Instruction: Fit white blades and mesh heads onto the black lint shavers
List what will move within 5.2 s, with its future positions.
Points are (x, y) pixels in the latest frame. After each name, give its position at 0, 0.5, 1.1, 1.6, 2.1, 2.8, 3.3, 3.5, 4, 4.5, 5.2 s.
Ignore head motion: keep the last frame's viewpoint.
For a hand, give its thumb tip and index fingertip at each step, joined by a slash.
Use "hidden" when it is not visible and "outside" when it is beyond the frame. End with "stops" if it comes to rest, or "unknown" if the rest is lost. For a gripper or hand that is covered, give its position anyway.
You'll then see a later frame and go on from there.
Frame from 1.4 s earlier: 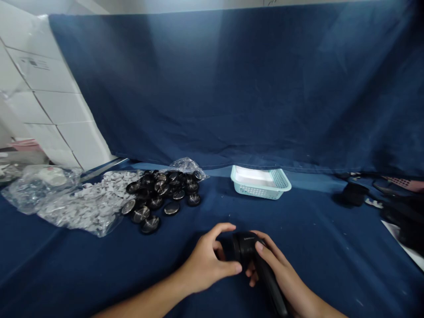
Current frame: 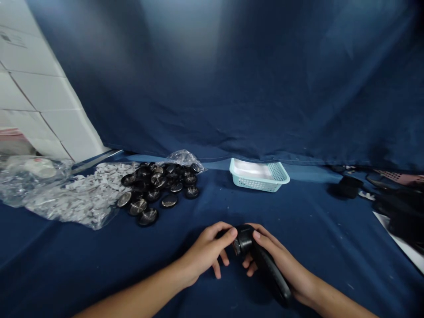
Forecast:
black lint shaver with mesh head: (257, 253) (255, 248) (258, 246) (260, 261) (259, 254) (257, 243) stops
left hand: (236, 228)/(238, 230) (240, 241)/(237, 231) (244, 254)/(238, 228) (239, 291)/(251, 257) (247, 280)/(249, 242) (240, 262)/(245, 233) (244, 263)/(245, 231) (244, 263)/(247, 233) (248, 271)/(248, 235) (241, 254)/(236, 220) (242, 251)/(232, 215)
right hand: (254, 231)/(244, 228) (254, 233)/(247, 226) (260, 236)/(252, 222) (247, 283)/(246, 229) (243, 271)/(246, 226) (253, 239)/(248, 234) (253, 239)/(248, 227) (253, 239)/(248, 228) (253, 241)/(248, 226) stops

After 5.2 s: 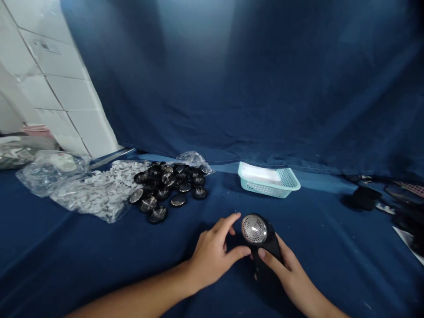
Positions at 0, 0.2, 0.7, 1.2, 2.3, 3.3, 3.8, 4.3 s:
left hand: (251, 255)/(241, 218) (250, 254)/(237, 214) (270, 312)/(268, 259) (254, 270)/(252, 242) (263, 278)/(259, 237) (257, 273)/(249, 232) (260, 279)/(252, 235) (255, 269)/(246, 233)

